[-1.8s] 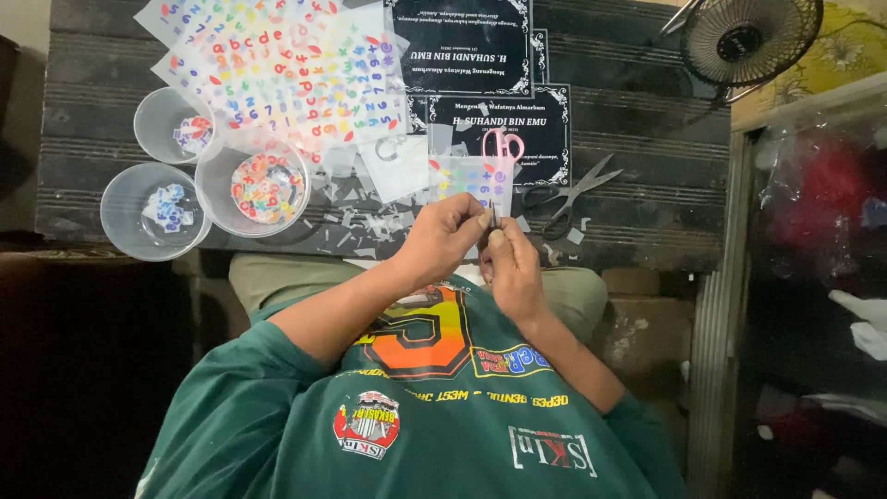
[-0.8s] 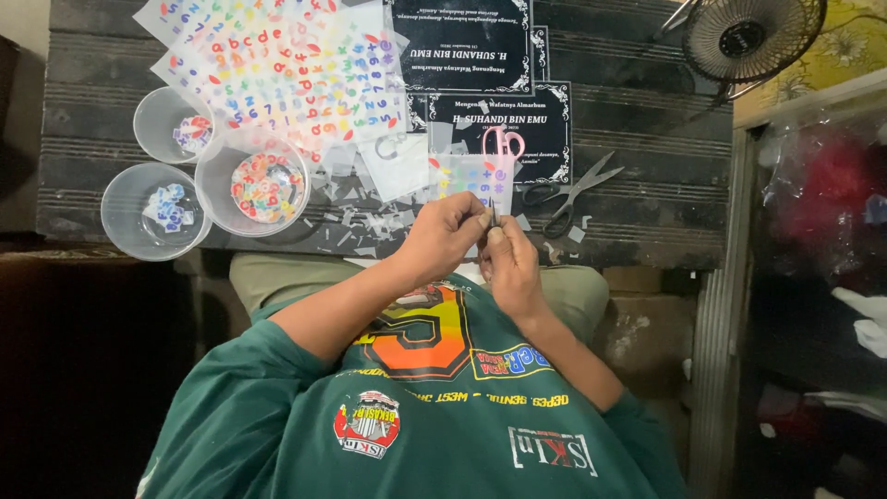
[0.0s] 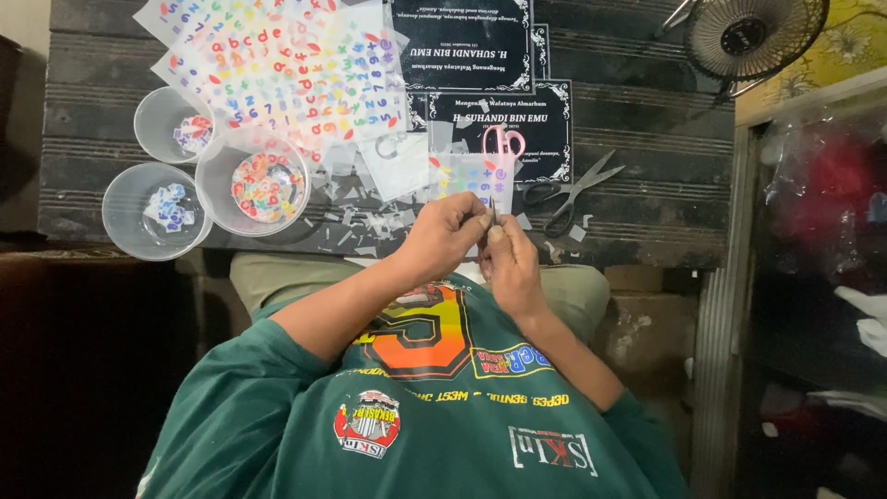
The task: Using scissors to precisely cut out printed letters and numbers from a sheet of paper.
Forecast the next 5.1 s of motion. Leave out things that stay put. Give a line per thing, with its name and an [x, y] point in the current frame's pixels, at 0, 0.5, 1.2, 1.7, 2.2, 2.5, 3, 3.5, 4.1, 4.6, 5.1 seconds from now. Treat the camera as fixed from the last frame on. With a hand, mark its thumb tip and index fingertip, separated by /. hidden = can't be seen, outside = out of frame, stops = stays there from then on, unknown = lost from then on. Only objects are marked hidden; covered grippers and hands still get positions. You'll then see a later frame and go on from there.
small metal thread snips: [493, 219] [494, 219] [493, 217] [491, 216] [486, 218] [484, 217] [496, 238] [513, 244] [527, 247] [528, 252] [522, 243]
tiny cut-out paper character: [489, 213] [490, 213] [489, 213] [487, 212] [482, 211] [480, 212] hidden hidden [254, 169] hidden hidden
left hand: [483, 218]/[483, 226] [484, 218]/[483, 225] [484, 218]/[484, 224] [482, 216]/[481, 222] [476, 211]/[475, 222] [475, 212]/[472, 222] [462, 209]/[464, 217] [338, 182]/[329, 184] [252, 182]/[248, 171] [269, 179]/[244, 162] [425, 241]/[428, 230]
right hand: [499, 224]/[480, 245] [499, 224]/[482, 248] [500, 222]/[483, 246] [496, 218]/[482, 247] [490, 214]/[477, 240] [485, 214]/[475, 242] [501, 211]/[486, 221] [519, 225]/[506, 226] [538, 229]/[524, 229] [540, 229]/[525, 228] [514, 236]/[515, 236]

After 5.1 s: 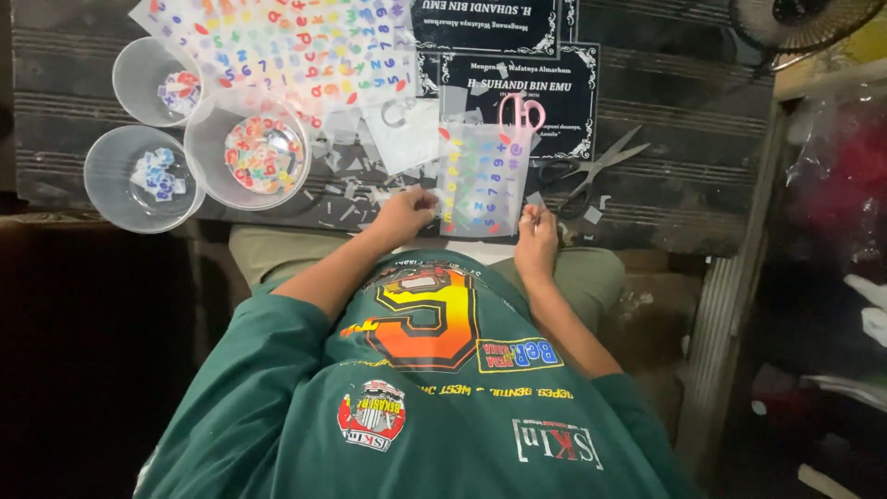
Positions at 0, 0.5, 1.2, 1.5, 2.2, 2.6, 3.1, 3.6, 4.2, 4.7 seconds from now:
small metal thread snips: [535, 222] [537, 219] [524, 216] [524, 214] [539, 217] [537, 218] [561, 211] [613, 184] [492, 238] [489, 232]
small sheet of colorful letters and numbers: [482, 180] [483, 178] [483, 180] [484, 181] [511, 159] [507, 165] [489, 193] [500, 143] [450, 217] [453, 177]
left hand: [433, 216]/[437, 204] [435, 217]/[438, 204] [437, 221]/[439, 204] [433, 222]/[439, 203] [443, 190]/[445, 182] [460, 192]/[462, 178] [425, 159]/[422, 146] [424, 159]/[432, 164] [450, 175]/[455, 182] [460, 193]/[458, 182]
right hand: [527, 214]/[528, 214] [526, 211]/[526, 207] [508, 223]/[509, 222] [514, 225]/[516, 219] [527, 213]/[528, 206] [521, 213]/[522, 215] [545, 208]/[542, 201] [613, 181]/[609, 170] [494, 218]/[473, 213] [495, 220]/[470, 221]

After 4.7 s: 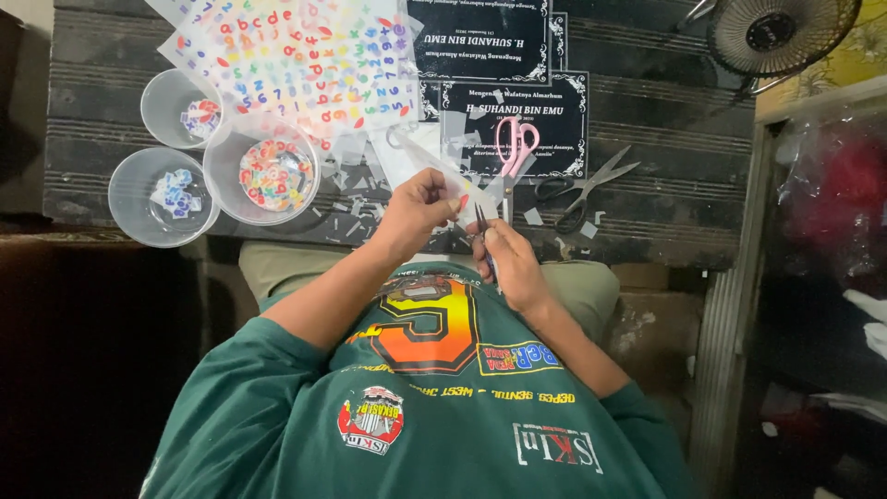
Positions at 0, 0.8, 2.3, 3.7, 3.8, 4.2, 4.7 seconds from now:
small metal thread snips: [485, 241] [488, 233] [505, 230] [507, 228] [506, 228] [507, 230] [499, 231]
small sheet of colorful letters and numbers: [446, 177] [467, 181] [479, 184] [477, 173] [480, 173] [490, 176] [468, 165]
left hand: [457, 205]/[456, 195] [475, 223]/[469, 221] [484, 217]/[484, 233] [510, 216]/[503, 242] [505, 214]/[500, 240] [491, 217]/[490, 209] [479, 212]/[476, 212]
right hand: [491, 229]/[468, 232] [492, 225]/[478, 240] [510, 224]/[485, 242] [513, 223]/[490, 235] [514, 224]/[490, 231] [514, 229]/[491, 244] [508, 230]/[485, 242]

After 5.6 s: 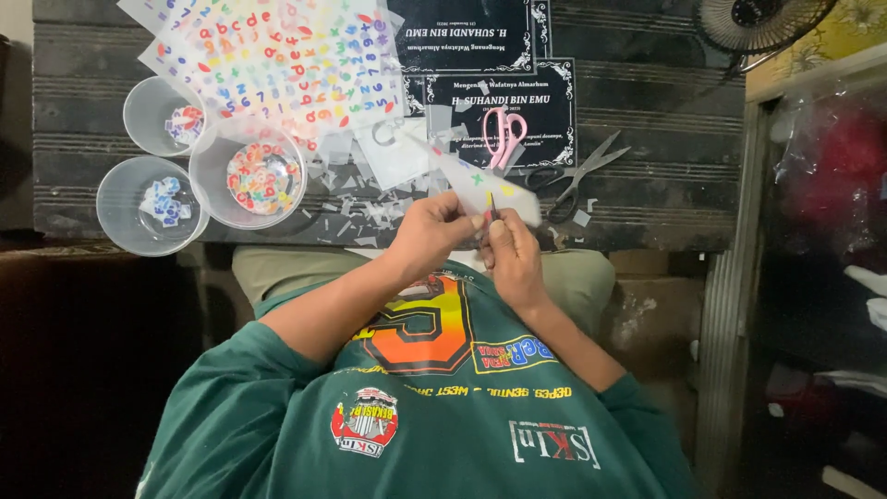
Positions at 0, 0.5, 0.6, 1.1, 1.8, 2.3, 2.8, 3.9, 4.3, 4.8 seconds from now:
small metal thread snips: [493, 222] [496, 223] [496, 222] [494, 226] [491, 231] [487, 233] [498, 248] [482, 244] [484, 238] [490, 230]
small sheet of colorful letters and numbers: [474, 183] [470, 173] [473, 179] [477, 181] [469, 179] [469, 182] [442, 167] [480, 183] [513, 178] [499, 179]
left hand: [479, 221]/[474, 225] [482, 224]/[481, 233] [482, 225]/[482, 234] [475, 219]/[471, 223] [468, 218]/[465, 219] [465, 215]/[461, 219] [460, 202]/[461, 201] [455, 218]/[450, 221] [472, 223]/[469, 228] [476, 225]/[477, 227]
right hand: [500, 218]/[483, 240] [503, 220]/[485, 241] [503, 220]/[487, 243] [502, 225]/[488, 251] [498, 229]/[484, 254] [493, 231]/[478, 253] [503, 238]/[478, 250] [486, 231]/[477, 267] [490, 227]/[476, 262] [498, 228]/[480, 258]

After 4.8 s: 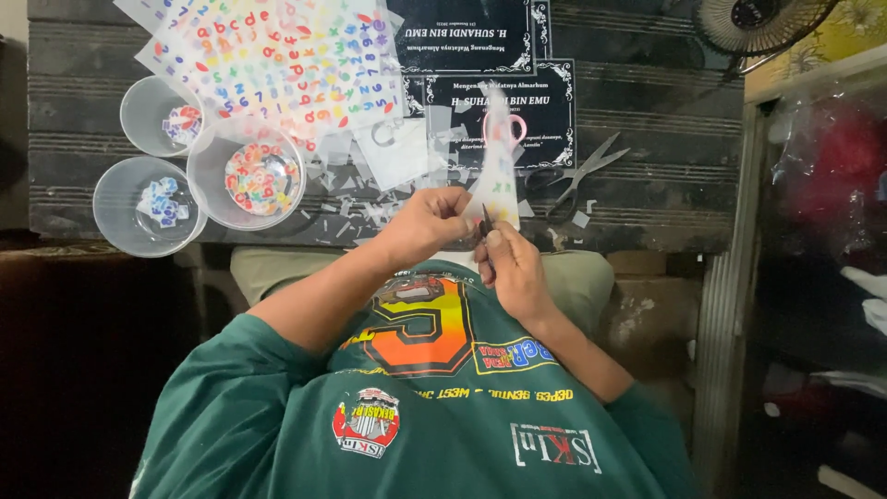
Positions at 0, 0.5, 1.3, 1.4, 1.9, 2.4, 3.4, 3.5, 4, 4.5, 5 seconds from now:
small metal thread snips: [488, 231] [488, 232] [496, 232] [496, 231] [499, 229] [500, 235] [507, 233] [509, 231] [514, 226] [516, 226] [501, 247]
small sheet of colorful letters and numbers: [496, 180] [467, 190] [468, 187] [467, 183] [482, 184] [486, 193] [489, 191] [485, 186] [498, 175] [487, 175] [452, 174]
left hand: [474, 227]/[474, 228] [473, 230]/[476, 233] [477, 232]/[478, 240] [479, 233]/[481, 239] [490, 240]/[486, 245] [484, 226]/[484, 222] [493, 219]/[493, 223] [494, 223]/[495, 225] [501, 226]/[504, 230] [500, 225]/[501, 232] [483, 199]/[482, 196]
right hand: [495, 229]/[477, 259] [495, 229]/[480, 259] [501, 231]/[488, 259] [502, 229]/[489, 261] [507, 229]/[490, 256] [507, 235]/[497, 261] [513, 233]/[493, 254] [514, 232]/[494, 252] [520, 229]/[496, 246] [523, 225]/[500, 243] [510, 246]/[486, 257]

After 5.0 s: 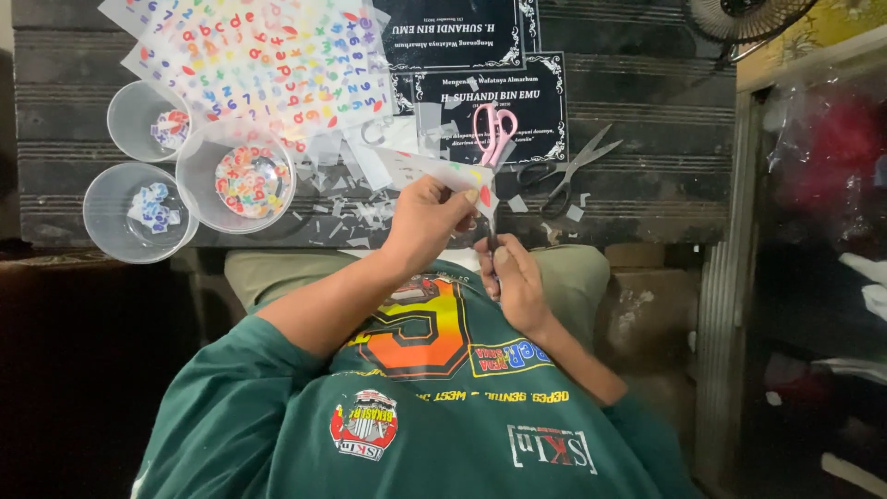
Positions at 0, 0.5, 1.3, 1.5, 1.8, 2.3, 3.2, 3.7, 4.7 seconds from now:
small metal thread snips: [492, 245] [490, 232] [492, 215] [492, 213] [495, 210] [499, 209] [500, 209] [502, 209] [529, 207]
small sheet of colorful letters and numbers: [441, 173] [447, 173] [459, 173] [463, 174] [450, 174] [451, 175] [453, 175] [453, 178] [468, 184]
left hand: [472, 197]/[471, 194] [474, 189]/[475, 193] [490, 208]/[492, 207] [482, 197]/[486, 206] [489, 199]/[492, 204] [488, 201]/[488, 205] [490, 208]/[489, 211] [491, 205]/[490, 200] [459, 176]/[467, 195]
right hand: [501, 244]/[477, 255] [494, 235]/[470, 245] [496, 216]/[473, 239] [497, 217]/[472, 238] [500, 214]/[476, 237] [501, 211]/[480, 235] [504, 212]/[484, 234] [505, 212]/[484, 235] [501, 203]/[503, 204]

